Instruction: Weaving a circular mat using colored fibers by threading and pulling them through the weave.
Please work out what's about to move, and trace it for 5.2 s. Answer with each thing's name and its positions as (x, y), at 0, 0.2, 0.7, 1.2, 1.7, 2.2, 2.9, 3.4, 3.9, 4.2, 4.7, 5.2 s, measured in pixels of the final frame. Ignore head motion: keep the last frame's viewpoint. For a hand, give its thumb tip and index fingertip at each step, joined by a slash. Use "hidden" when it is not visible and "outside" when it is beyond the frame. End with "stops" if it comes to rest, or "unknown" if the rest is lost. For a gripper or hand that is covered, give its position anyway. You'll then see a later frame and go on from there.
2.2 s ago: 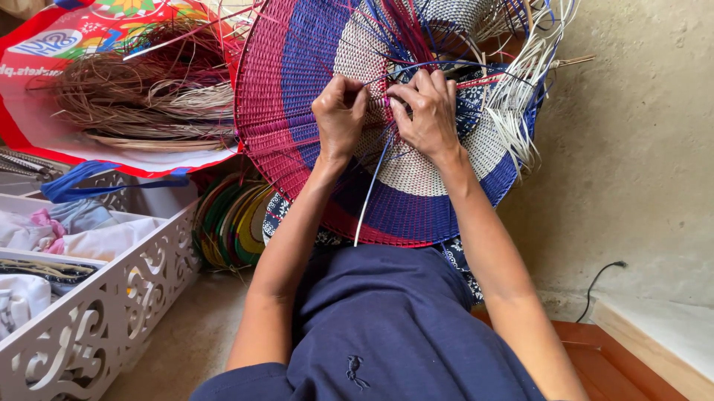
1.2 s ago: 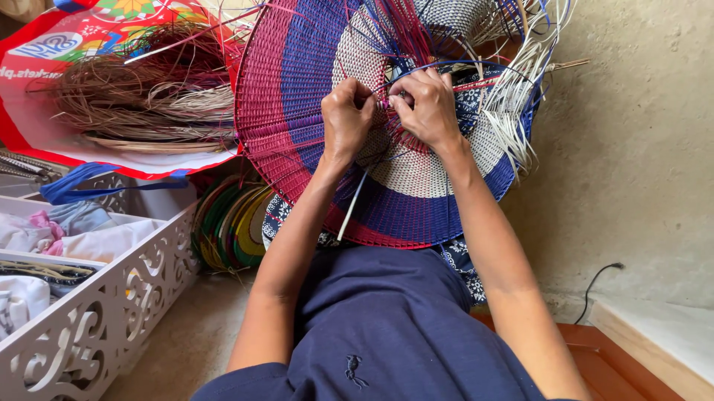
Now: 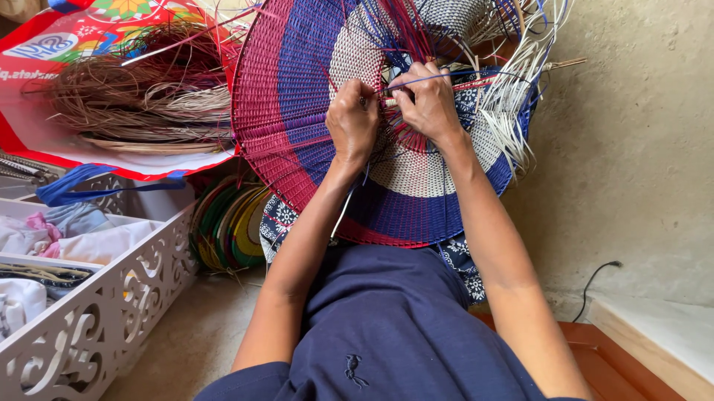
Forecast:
right hand: (397, 92)/(393, 90) (394, 94)/(392, 92) (396, 93)/(393, 91) (388, 97)/(388, 89) (391, 99)/(389, 95) (387, 102)/(385, 99) (391, 102)/(393, 98) (394, 92)/(393, 90) (392, 97)/(394, 98) (390, 96)/(392, 93) (397, 92)/(394, 88) (395, 94)/(396, 97)

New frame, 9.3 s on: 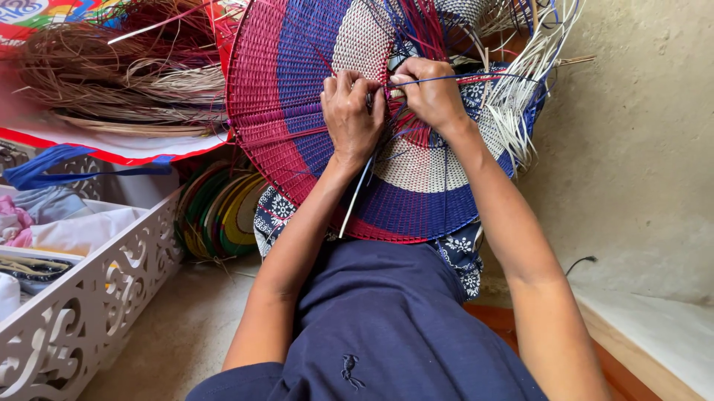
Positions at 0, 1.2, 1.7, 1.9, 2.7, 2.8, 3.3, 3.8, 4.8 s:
round striped woven mat: (384, 89) (394, 96) (392, 102) (391, 101) (389, 102) (389, 102) (393, 99) stops
thin dark weaving fiber: (388, 82) (421, 110) (419, 107) (418, 105) (408, 103) (407, 105) (410, 112) (408, 118) (414, 107)
left hand: (380, 92)/(374, 90) (409, 89)/(397, 87) (407, 96)/(401, 92) (406, 95)/(399, 94) (393, 94)/(384, 95) (392, 95)/(383, 96) (392, 98)/(385, 93) (393, 100)/(385, 96) (423, 84)/(416, 82)
right hand: (398, 77)/(398, 81) (437, 119)/(440, 125) (430, 112)/(428, 114) (428, 109)/(425, 109) (418, 104)/(424, 106) (418, 107)/(422, 108) (420, 113)/(424, 116) (421, 121)/(417, 128) (415, 123)/(407, 110)

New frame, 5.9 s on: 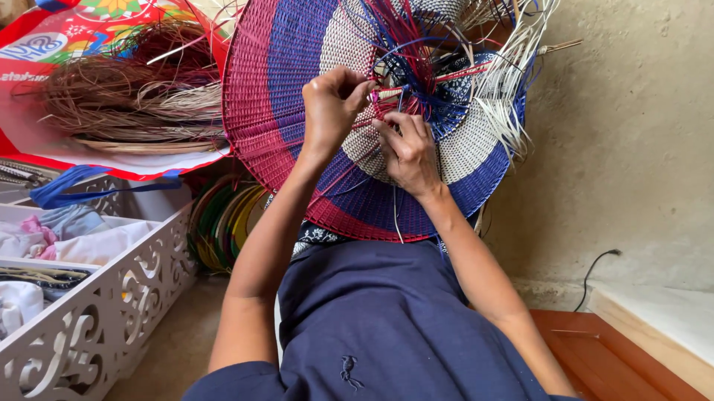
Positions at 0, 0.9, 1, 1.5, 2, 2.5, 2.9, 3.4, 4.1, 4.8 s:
left hand: (369, 84)/(367, 86) (362, 102)/(359, 104) (362, 106)/(360, 108) (362, 111)/(361, 113) (361, 120)/(359, 122) (370, 115)/(367, 115) stops
right hand: (381, 133)/(370, 117) (376, 123)/(383, 115) (375, 123)/(383, 116) (377, 123)/(383, 115) (378, 122)/(384, 117) (386, 114)/(385, 117) (383, 116)/(382, 119) (384, 119)/(382, 121) (385, 117)/(382, 112) (383, 114)/(380, 113)

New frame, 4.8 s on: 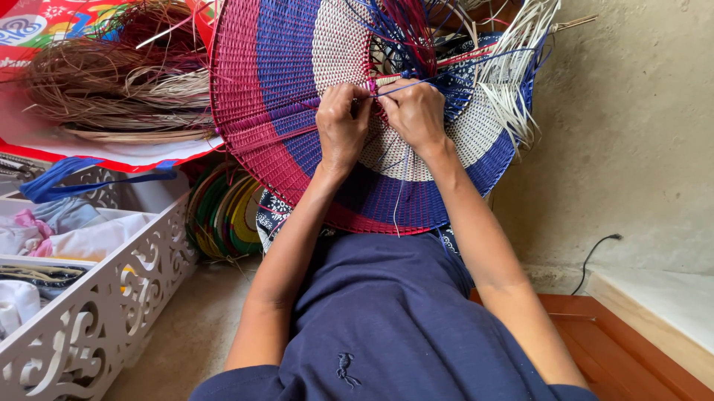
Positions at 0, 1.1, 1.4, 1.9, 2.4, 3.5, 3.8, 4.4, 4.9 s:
thin dark weaving fiber: (376, 99) (377, 100) (377, 100) (400, 98) (424, 97) (415, 100) (418, 98) stops
left hand: (371, 100)/(366, 100) (370, 96)/(367, 101) (370, 96)/(367, 100) (372, 103)/(369, 94) (383, 95)/(378, 93) (382, 105)/(381, 100) (388, 101)/(385, 97) (387, 102)/(382, 101) (390, 97)/(386, 97)
right hand: (381, 100)/(378, 98) (383, 100)/(380, 103) (383, 98)/(376, 99) (426, 94)/(422, 100) (459, 99)/(458, 104) (445, 81)/(439, 91) (450, 80)/(446, 91) (453, 75)/(455, 85) (457, 76)/(459, 82)

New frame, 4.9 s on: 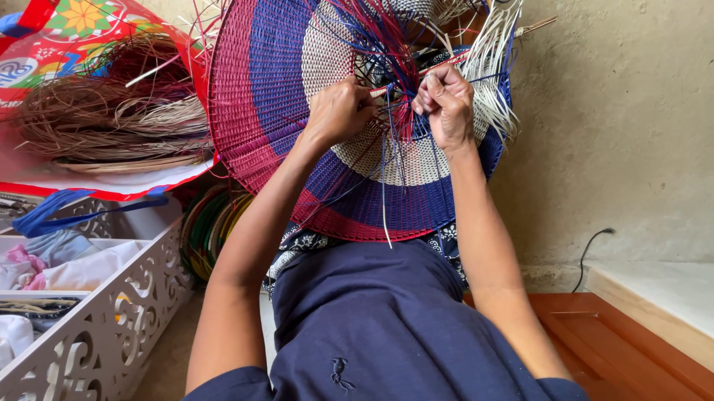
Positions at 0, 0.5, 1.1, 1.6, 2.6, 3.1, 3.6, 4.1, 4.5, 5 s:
thin dark weaving fiber: (397, 101) (389, 99) (381, 99) (370, 104) (377, 109) (360, 108) (352, 106) (353, 112) (350, 122) (351, 125)
left hand: (368, 105)/(365, 105) (365, 112)/(364, 108) (367, 117)/(368, 108) (360, 112)/(354, 113) (358, 127)/(360, 122) (360, 115)/(352, 106) (355, 109)/(352, 110) (343, 104)/(343, 115) (339, 126)/(339, 133) (342, 131)/(341, 139)
right hand: (427, 79)/(430, 85) (406, 57)/(409, 69) (386, 58)/(385, 66) (384, 63)/(380, 72) (405, 53)/(400, 57) (353, 61)/(349, 68) (346, 71)/(337, 64) (371, 101)/(364, 100) stops

